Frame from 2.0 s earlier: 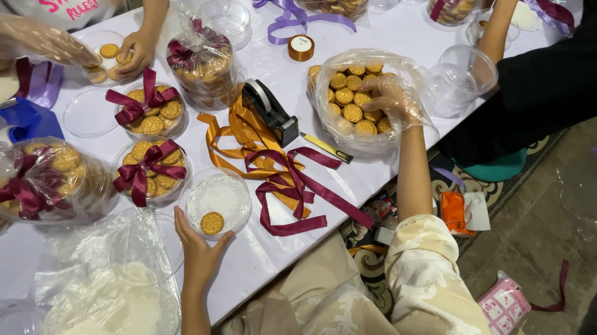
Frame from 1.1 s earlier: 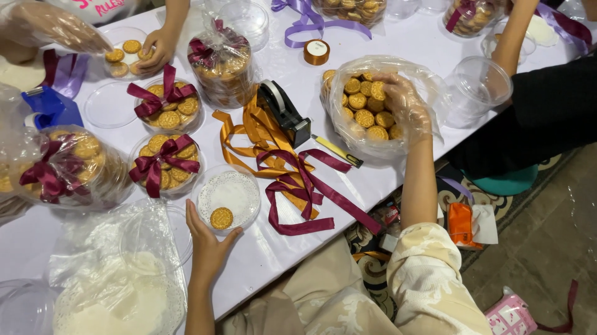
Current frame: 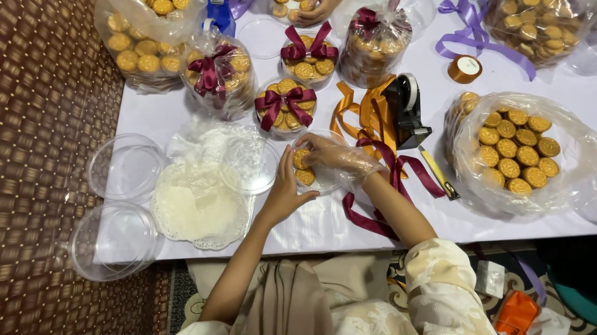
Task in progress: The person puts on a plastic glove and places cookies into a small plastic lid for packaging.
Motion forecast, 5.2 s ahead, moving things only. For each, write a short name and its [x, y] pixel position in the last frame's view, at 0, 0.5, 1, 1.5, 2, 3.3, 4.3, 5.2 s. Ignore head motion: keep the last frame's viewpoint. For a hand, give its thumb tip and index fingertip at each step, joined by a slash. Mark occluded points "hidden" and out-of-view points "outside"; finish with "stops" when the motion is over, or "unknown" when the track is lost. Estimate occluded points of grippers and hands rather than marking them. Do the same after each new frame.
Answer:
right hand: [303, 161]/[296, 145] [303, 158]/[301, 151] [305, 161]/[301, 147] [305, 162]/[300, 142] [314, 153]/[314, 144] [316, 175]/[303, 166] [315, 179]/[304, 165] [304, 159]/[310, 149]

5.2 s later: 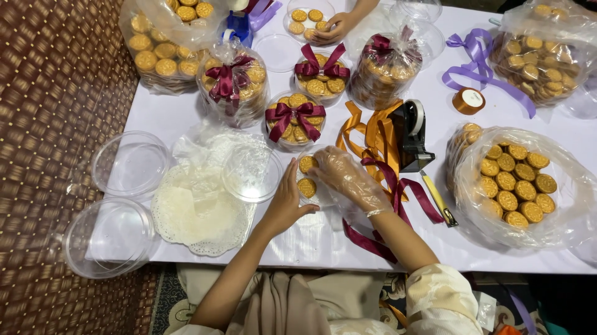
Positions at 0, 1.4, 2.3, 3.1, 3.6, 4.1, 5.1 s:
left hand: [321, 210]/[297, 163] [322, 211]/[297, 163] [325, 209]/[300, 161] [327, 208]/[301, 161] [325, 207]/[300, 160] [321, 208]/[309, 171] [321, 204]/[308, 185]
right hand: [309, 173]/[315, 163] [306, 173]/[313, 159] [514, 154]/[512, 150] [505, 137]/[498, 138] [497, 147]/[498, 144] [499, 155]/[500, 147] [475, 143]/[466, 134]

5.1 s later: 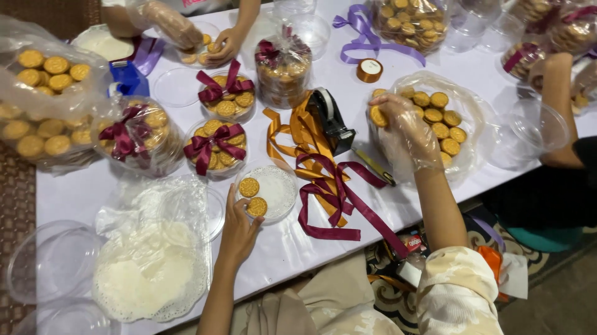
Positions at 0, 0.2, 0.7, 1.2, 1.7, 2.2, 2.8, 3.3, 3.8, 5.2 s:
round golden cookie: [378, 115] [313, 146] [263, 200] [271, 208] [275, 207] [271, 209] [269, 210] [268, 210] [278, 208] hidden
left hand: [265, 217]/[249, 203] [263, 220]/[247, 203] [274, 227]/[244, 203] [272, 223]/[243, 200] stops
right hand: [376, 108]/[366, 103] [308, 133]/[296, 131] [264, 193]/[256, 193] [270, 202]/[265, 201] [275, 205]/[267, 198] [271, 212]/[269, 199] [271, 209]/[266, 199] [273, 206]/[273, 196] [274, 205]/[271, 198] [266, 214]/[250, 198]

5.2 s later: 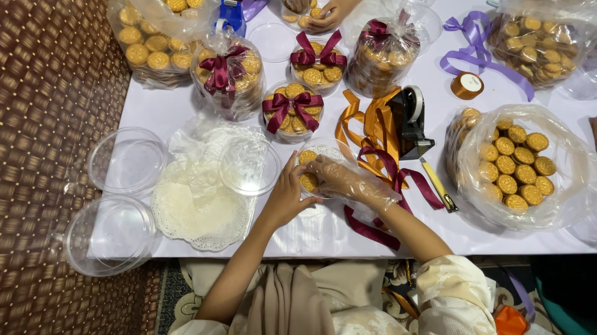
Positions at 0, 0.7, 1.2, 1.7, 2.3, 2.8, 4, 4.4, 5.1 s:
round golden cookie: hidden hidden hidden hidden hidden hidden [435, 144] [343, 167] [327, 158]
left hand: [325, 202]/[306, 170] [327, 200]/[308, 169] [326, 200]/[307, 165] [327, 199]/[309, 166] [325, 199]/[309, 168] [325, 200]/[309, 169] [326, 201]/[306, 170] [324, 202]/[304, 171] [317, 191]/[300, 161]
right hand: [315, 191]/[306, 171] [429, 136]/[434, 144] [535, 141]/[532, 148] [515, 129]/[509, 141] [495, 120]/[520, 117] [545, 133]/[538, 135] [437, 134]/[432, 121] [346, 162]/[337, 152] [331, 156]/[321, 150]

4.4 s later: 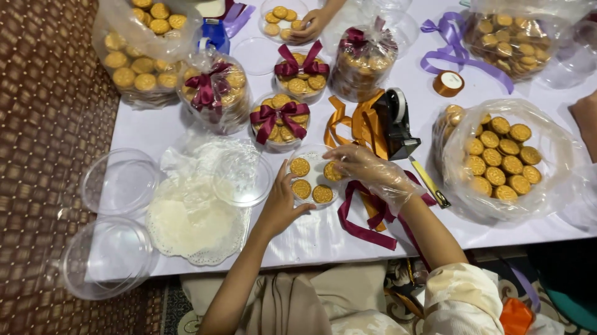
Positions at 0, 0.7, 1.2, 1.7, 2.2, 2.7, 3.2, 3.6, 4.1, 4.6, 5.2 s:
round golden cookie: [333, 171] [318, 163] [320, 176] [326, 188] [329, 193] [329, 192] [329, 191] [329, 191] [330, 192] [332, 187] [332, 187]
left hand: [318, 207]/[297, 178] [310, 196]/[291, 168] [286, 196]/[273, 157] [286, 195]/[274, 157] [286, 195]/[274, 157] [286, 194]/[273, 156] [285, 194]/[275, 158] [286, 194]/[277, 158] [288, 191]/[287, 161] [317, 203]/[290, 162] [322, 209]/[291, 162]
right hand: [336, 165]/[326, 157] [321, 161]/[310, 156] [318, 168]/[309, 163] [313, 181]/[316, 178] [306, 189]/[316, 182] [325, 195]/[321, 177] [318, 184]/[322, 173] [304, 178]/[315, 170] [321, 190]/[317, 177] [324, 162]/[320, 151] [335, 152]/[331, 144]

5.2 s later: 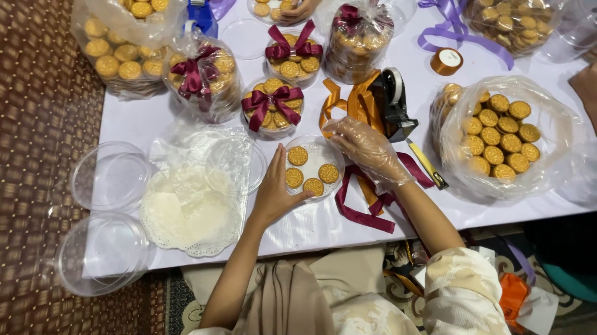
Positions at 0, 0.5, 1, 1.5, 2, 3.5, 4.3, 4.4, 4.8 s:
round golden cookie: hidden hidden hidden [519, 140] [513, 140] [491, 121] [321, 156] [318, 152] [309, 153]
left hand: [317, 195]/[284, 149] [319, 190]/[287, 146] [315, 185]/[287, 145] [311, 177]/[289, 145] [310, 176]/[288, 144] [308, 176]/[288, 145] [302, 180]/[284, 147] stops
right hand: [329, 136]/[324, 128] [448, 115]/[442, 111] [538, 125]/[534, 121] [517, 140]/[524, 123] [503, 147]/[509, 127] [497, 116]/[500, 104] [320, 149]/[311, 144] [315, 146]/[307, 141] [303, 148]/[298, 143]

